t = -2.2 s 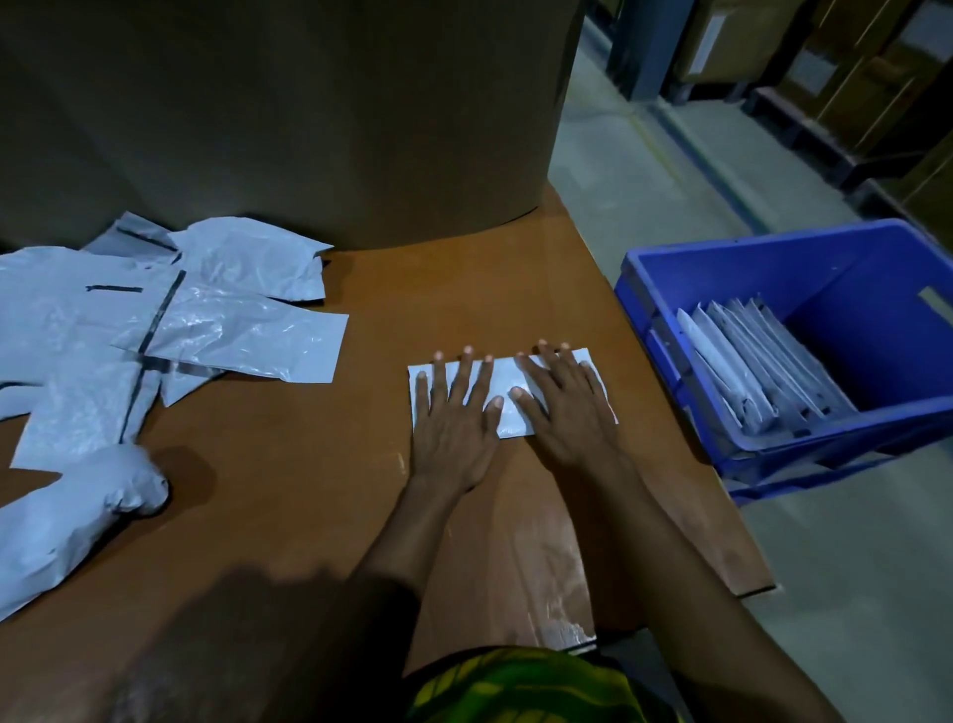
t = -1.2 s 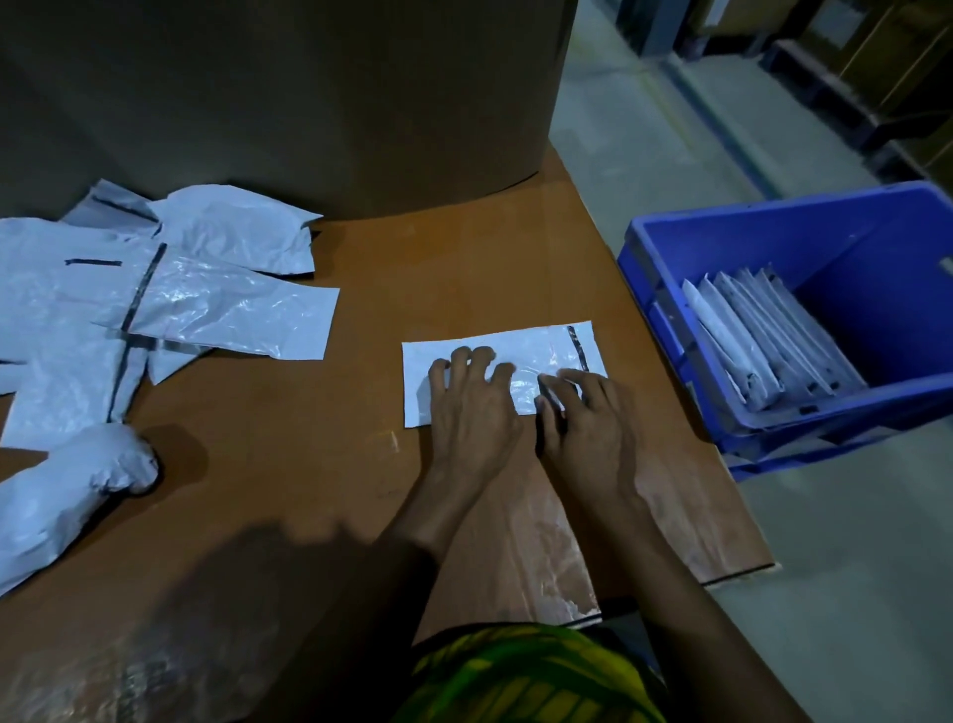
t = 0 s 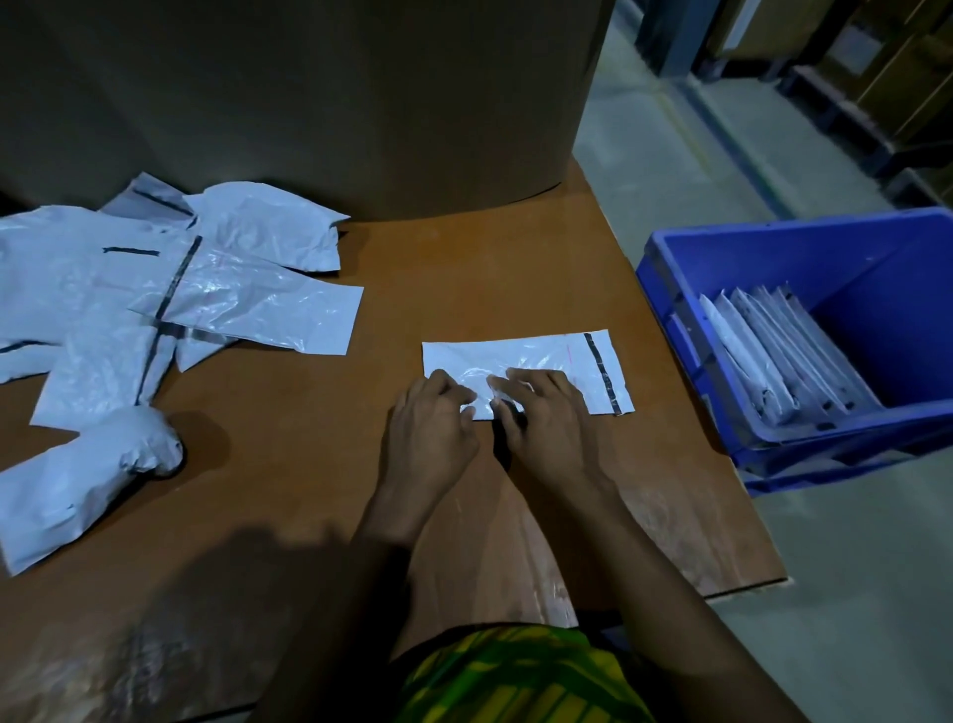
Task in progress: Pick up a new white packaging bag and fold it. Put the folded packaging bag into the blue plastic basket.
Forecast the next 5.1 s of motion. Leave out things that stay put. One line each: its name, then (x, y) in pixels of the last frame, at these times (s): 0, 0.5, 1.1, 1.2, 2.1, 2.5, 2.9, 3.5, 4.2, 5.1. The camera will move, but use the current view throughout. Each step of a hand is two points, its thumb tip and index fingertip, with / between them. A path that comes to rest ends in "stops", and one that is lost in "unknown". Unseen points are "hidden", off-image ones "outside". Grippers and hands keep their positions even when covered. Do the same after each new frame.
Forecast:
white plastic packaging bag: (526, 377) (527, 377) (522, 377) (522, 378) (524, 383) (529, 374) (543, 355) (724, 292) (928, 308) (824, 371)
left hand: (463, 410)/(469, 400) (503, 383)/(493, 359) (517, 393)/(511, 349) (517, 394)/(510, 349) (510, 436)/(506, 397) (498, 410)/(502, 394) (495, 344)/(493, 331) (654, 256)/(656, 245) (864, 276)/(876, 268) (821, 320)/(826, 322)
right hand: (503, 401)/(497, 384) (540, 382)/(537, 360) (534, 380)/(541, 338) (534, 383)/(542, 341) (558, 416)/(560, 406) (572, 399)/(572, 391) (616, 351)/(617, 344) (817, 296)/(810, 291) outside (859, 360)/(840, 367)

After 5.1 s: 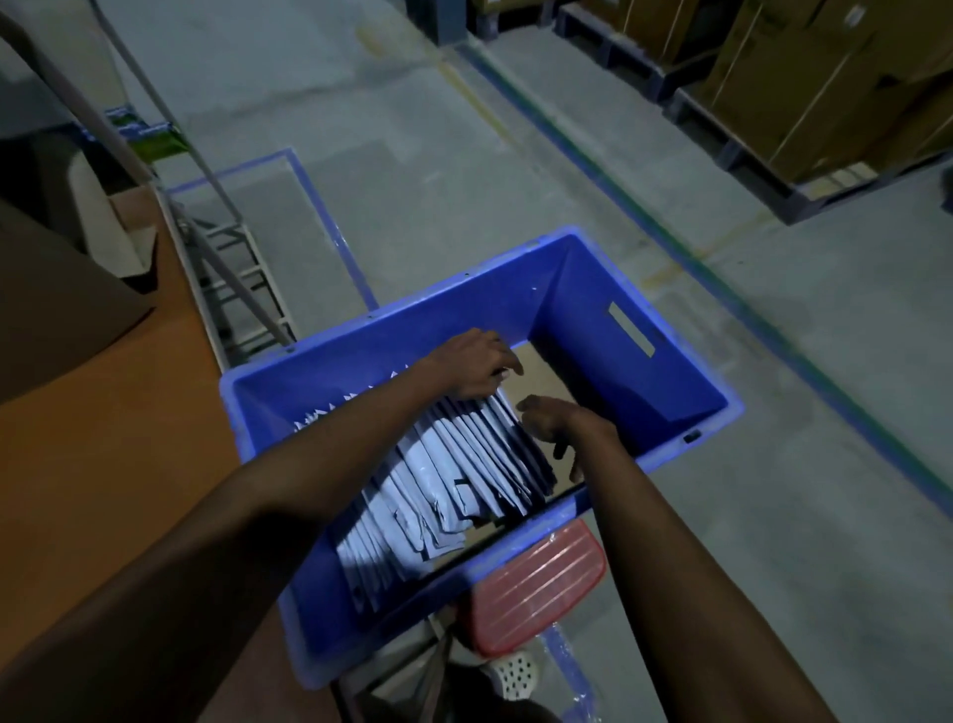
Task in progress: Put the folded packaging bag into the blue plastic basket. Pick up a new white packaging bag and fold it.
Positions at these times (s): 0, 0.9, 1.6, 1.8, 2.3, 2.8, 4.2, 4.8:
white plastic packaging bag: (520, 429) (500, 420) hidden hidden hidden hidden hidden hidden
white plastic packaging bag: outside outside outside outside outside outside (76, 587) (75, 594)
left hand: (502, 374)/(516, 368) (452, 387)/(458, 372) outside outside outside outside (55, 612)/(33, 558) (11, 635)/outside
right hand: (533, 421)/(534, 420) (520, 405)/(521, 385) outside outside outside outside (66, 598)/(85, 525) (40, 588)/(78, 508)

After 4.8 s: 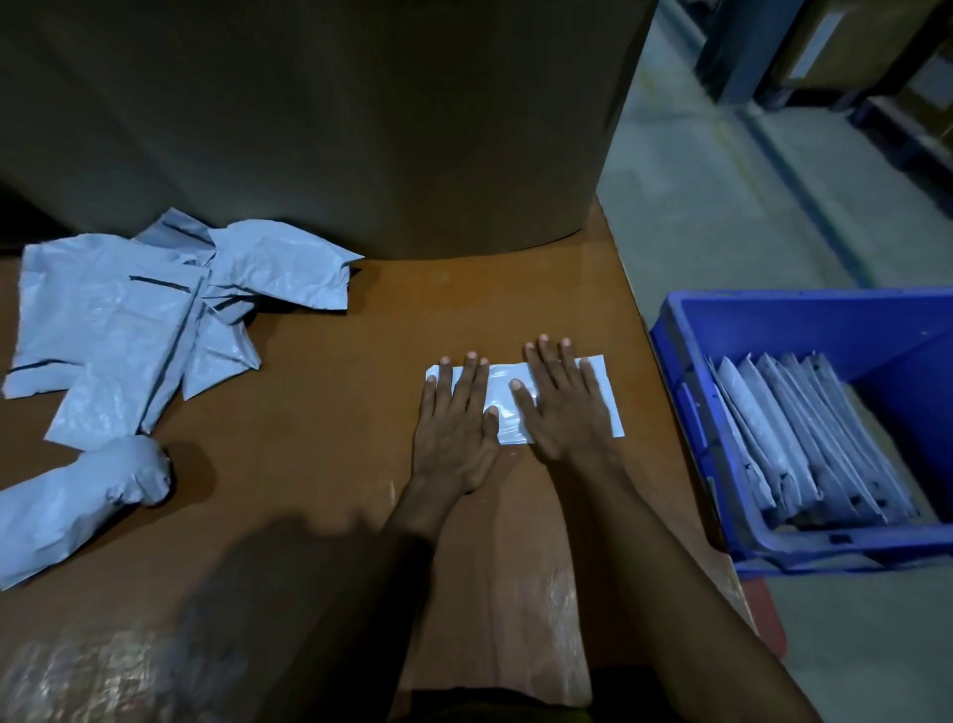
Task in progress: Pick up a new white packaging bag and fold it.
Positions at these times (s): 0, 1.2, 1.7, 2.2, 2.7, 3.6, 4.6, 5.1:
white plastic packaging bag: (523, 401) (518, 402) (521, 404) (517, 407) (521, 408) (525, 400) (523, 404) (502, 400)
left hand: (489, 406)/(479, 363) (490, 436)/(494, 412) (458, 422)/(479, 391) (459, 433)/(479, 405) (459, 415)/(469, 381) (489, 410)/(488, 373) (431, 456)/(450, 415) (423, 359)/(426, 354)
right hand: (522, 383)/(535, 344) (560, 426)/(563, 413) (507, 404)/(505, 387) (532, 409)/(546, 368) (501, 396)/(505, 365) (511, 383)/(526, 343) (553, 447)/(549, 432) (608, 383)/(604, 369)

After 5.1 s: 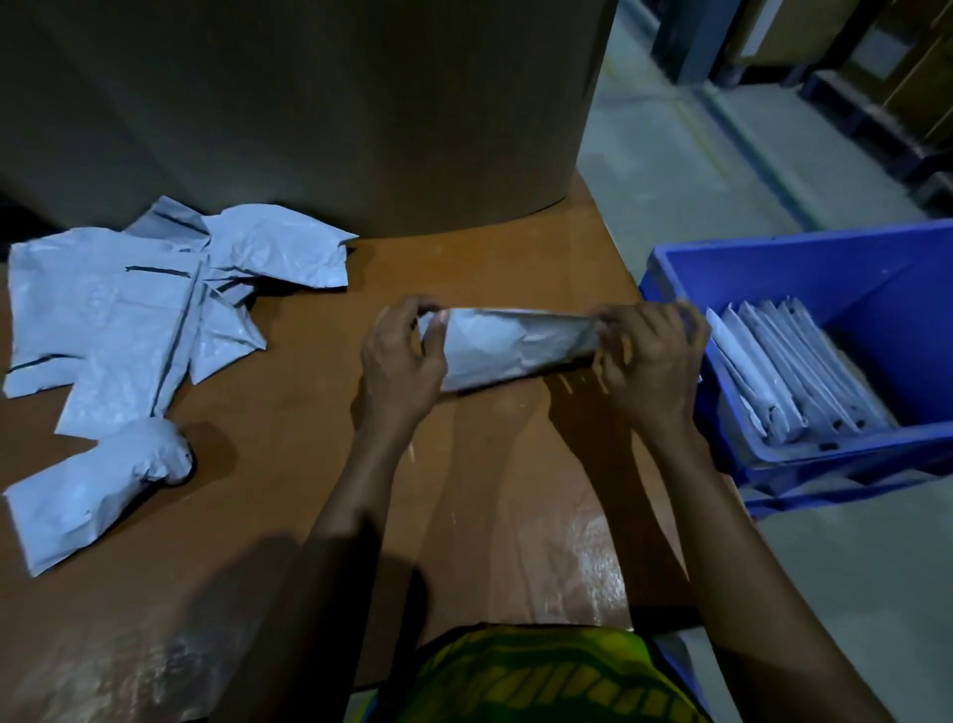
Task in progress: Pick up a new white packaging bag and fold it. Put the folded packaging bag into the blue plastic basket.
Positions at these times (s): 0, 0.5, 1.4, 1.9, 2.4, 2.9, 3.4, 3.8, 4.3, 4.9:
white plastic packaging bag: (514, 346) (520, 385) (525, 384) (525, 388) (527, 389) (570, 376) (579, 367) (582, 345) (725, 268) (935, 301)
left hand: (436, 313)/(439, 309) (479, 367)/(474, 337) (499, 395)/(494, 355) (495, 395)/(481, 364) (501, 438)/(499, 413) (509, 411)/(506, 396) (526, 415)/(523, 384) (498, 354)/(504, 345) (616, 256)/(619, 246) (848, 268)/(861, 267)
right hand: (610, 323)/(605, 312) (546, 366)/(536, 346) (536, 380)/(542, 340) (541, 390)/(555, 346) (583, 416)/(576, 414) (602, 410)/(593, 404) (619, 407)/(604, 402) (626, 350)/(620, 349) (802, 272)/(787, 246) outside

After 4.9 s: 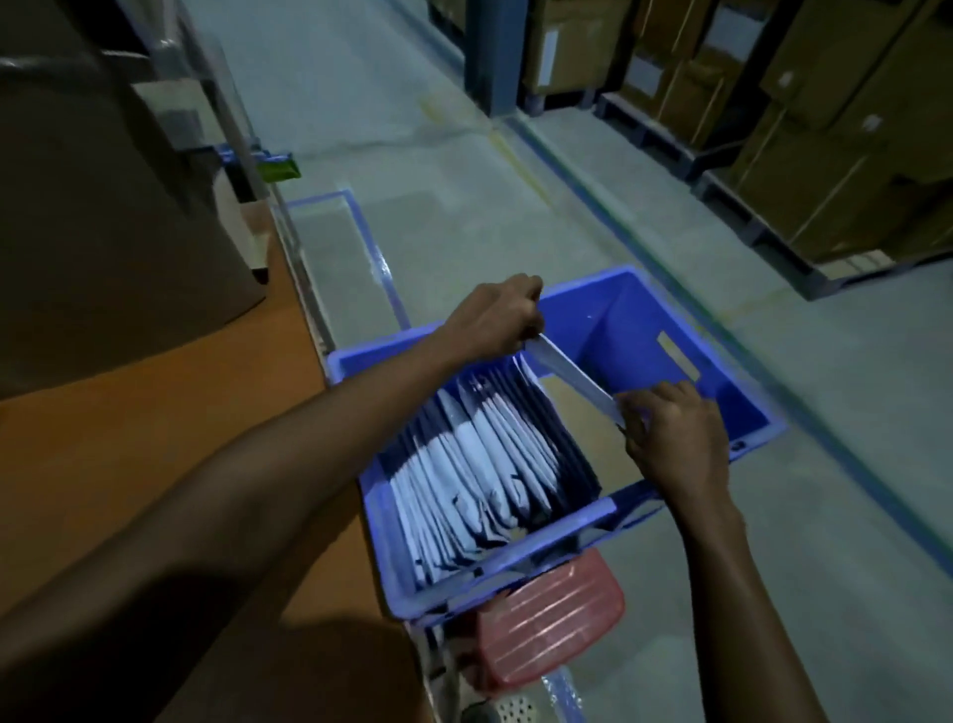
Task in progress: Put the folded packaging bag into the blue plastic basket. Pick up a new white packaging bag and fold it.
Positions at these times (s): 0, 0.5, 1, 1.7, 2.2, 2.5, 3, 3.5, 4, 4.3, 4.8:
white plastic packaging bag: (572, 376) (572, 418) (578, 441) (549, 423) hidden hidden hidden hidden hidden hidden hidden
white plastic packaging bag: outside outside outside outside outside outside outside outside (152, 522) (163, 519) (194, 515)
left hand: (509, 347)/(518, 345) (551, 371)/(543, 361) (561, 396)/(557, 392) (431, 419)/(431, 399) outside outside outside outside (31, 608)/(32, 601) (34, 570)/(45, 508) (95, 580)/(90, 510)
right hand: (640, 418)/(630, 407) (597, 430)/(602, 416) (576, 434)/(576, 429) (507, 427)/(501, 410) (6, 621)/(0, 599) outside outside (33, 482)/(7, 473) (214, 532)/(188, 528) (98, 533)/(115, 507) (132, 539)/(170, 474)

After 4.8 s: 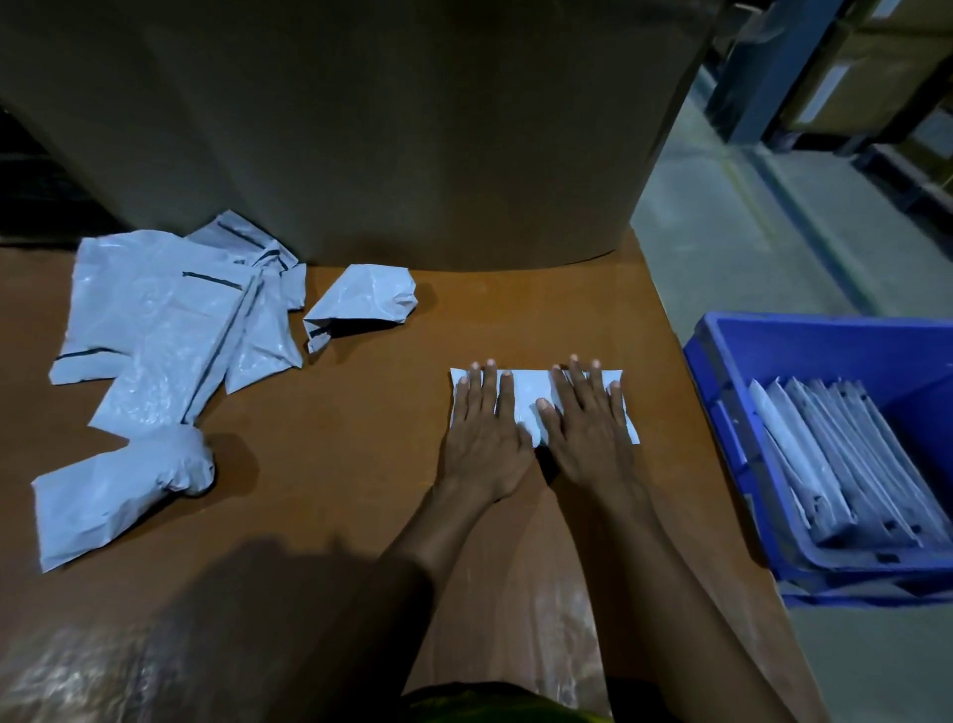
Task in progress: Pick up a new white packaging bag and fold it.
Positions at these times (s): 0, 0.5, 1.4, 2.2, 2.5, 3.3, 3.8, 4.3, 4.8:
left hand: (524, 421)/(506, 369) (540, 412)/(528, 366) (541, 415)/(527, 364) (546, 416)/(554, 397) (543, 430)/(550, 408) (511, 417)/(538, 383) (493, 434)/(500, 405) (463, 462)/(482, 431) (431, 431)/(471, 414)
right hand: (545, 402)/(560, 365) (549, 406)/(563, 369) (542, 402)/(548, 363) (596, 429)/(588, 430) (586, 396)/(579, 401) (581, 383)/(574, 379) (542, 394)/(538, 388) (537, 433)/(531, 434) (508, 430)/(496, 421)

